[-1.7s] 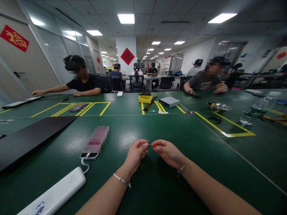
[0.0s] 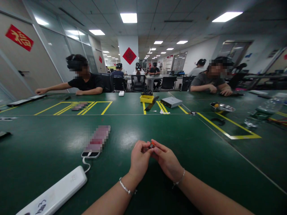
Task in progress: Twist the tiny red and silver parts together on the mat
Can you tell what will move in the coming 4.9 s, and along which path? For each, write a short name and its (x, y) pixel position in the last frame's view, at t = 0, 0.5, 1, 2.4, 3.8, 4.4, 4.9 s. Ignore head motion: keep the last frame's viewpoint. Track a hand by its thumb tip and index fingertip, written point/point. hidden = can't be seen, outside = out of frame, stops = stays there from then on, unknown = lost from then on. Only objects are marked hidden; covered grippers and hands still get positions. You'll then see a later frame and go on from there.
tiny red plastic part: (152, 145) (162, 143) hidden hidden hidden hidden (158, 145)
right hand: (156, 149)/(152, 142) (164, 139)/(162, 138) (220, 144)/(221, 144) (225, 146)/(225, 146) (211, 140)/(210, 139) (176, 141)/(173, 140) (160, 142)/(158, 145)

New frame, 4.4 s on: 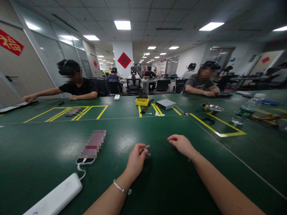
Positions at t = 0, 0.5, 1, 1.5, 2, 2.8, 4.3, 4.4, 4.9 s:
tiny red plastic part: hidden (153, 147) (152, 147) (151, 147) (152, 147) (151, 149) (150, 147) (150, 146) (177, 146)
tiny silver metal part: (146, 149) (148, 147) (148, 147) (149, 149) (149, 149) (147, 149) (148, 148) (149, 148) (179, 148)
right hand: (171, 141)/(168, 141) (155, 143)/(153, 146) (155, 149)/(155, 146) (153, 150)/(152, 146) (153, 149)/(152, 146) (155, 149)/(150, 147) (152, 150)/(149, 145) (152, 149)/(150, 144) (199, 134)/(199, 134)

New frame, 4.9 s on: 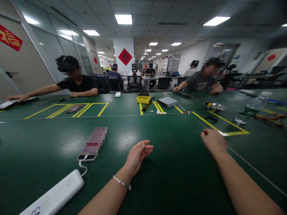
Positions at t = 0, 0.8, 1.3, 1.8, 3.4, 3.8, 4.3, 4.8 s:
tiny red plastic part: (179, 144) (223, 144) hidden hidden hidden hidden (149, 149) (151, 146)
tiny silver metal part: (182, 146) (223, 146) hidden hidden hidden hidden (144, 145) (147, 148)
left hand: (145, 144)/(149, 143) (148, 148)/(148, 150) (147, 145)/(150, 146) (148, 150)/(151, 148) (145, 143)/(145, 146) (147, 147)/(145, 144) (146, 148)/(145, 145) (148, 151)/(147, 149)
right hand: (201, 133)/(201, 132) (157, 148)/(153, 139) (205, 136)/(211, 134) unknown

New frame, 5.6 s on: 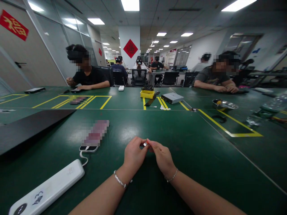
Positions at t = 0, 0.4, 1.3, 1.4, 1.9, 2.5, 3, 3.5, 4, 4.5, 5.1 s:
tiny red plastic part: (148, 143) (179, 131) (232, 144) (232, 144) (232, 144) (232, 144) (232, 144) (232, 144) (232, 144) (191, 141) (158, 139)
tiny silver metal part: (145, 145) (174, 146) (229, 148) (229, 148) hidden hidden hidden hidden (147, 142) (144, 138) (149, 139)
left hand: (147, 144)/(146, 145) (150, 147)/(147, 137) (148, 148)/(148, 137) (149, 146)/(148, 136) (150, 147)/(150, 140) (150, 148)/(151, 142) (150, 147)/(151, 142) (151, 145)/(152, 140) (146, 139)/(144, 138) (143, 135)/(145, 138) (150, 142)/(150, 140)
right hand: (152, 142)/(146, 140) (172, 130)/(170, 129) (189, 131)/(189, 127) (166, 138)/(163, 133) (212, 135)/(222, 135) (222, 141)/(226, 140) (222, 140)/(223, 140) (181, 133)/(177, 131) (193, 131)/(193, 125) (212, 141)/(208, 140) (160, 137)/(158, 137)

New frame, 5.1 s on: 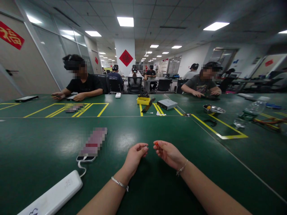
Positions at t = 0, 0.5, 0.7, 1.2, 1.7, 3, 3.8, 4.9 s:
tiny red plastic part: (156, 144) (153, 145) (151, 145) (150, 147) (150, 147) hidden hidden hidden
left hand: (148, 148)/(148, 146) (149, 151)/(149, 146) (150, 152)/(150, 148) (150, 152)/(150, 149) (151, 152)/(148, 149) (147, 152)/(148, 148) (149, 155)/(149, 142) (149, 155)/(151, 146)
right hand: (157, 142)/(155, 143) (154, 145)/(152, 144) (151, 147)/(149, 145) (152, 148)/(148, 145) (152, 149)/(148, 147) (211, 141)/(215, 140) (201, 137)/(208, 133) (215, 142)/(216, 140)

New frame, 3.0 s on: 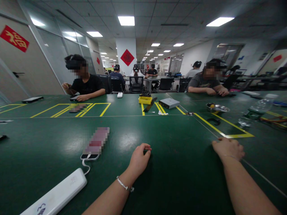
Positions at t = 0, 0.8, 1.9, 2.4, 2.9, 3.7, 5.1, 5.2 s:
tiny red plastic part: hidden hidden hidden (215, 145) (215, 145) (169, 138) (151, 147) (151, 148)
left hand: (149, 151)/(151, 148) (151, 154)/(151, 142) (151, 154)/(153, 145) (152, 151)/(152, 146) (147, 145)/(147, 144) (150, 147)/(149, 144) (152, 151)/(151, 151) (152, 151)/(151, 152)
right hand: (214, 140)/(218, 140) (204, 137)/(211, 133) (218, 141)/(219, 140) (188, 137)/(185, 136) (171, 138)/(169, 132) (170, 137)/(167, 137) (152, 147)/(151, 151) (154, 147)/(151, 152)

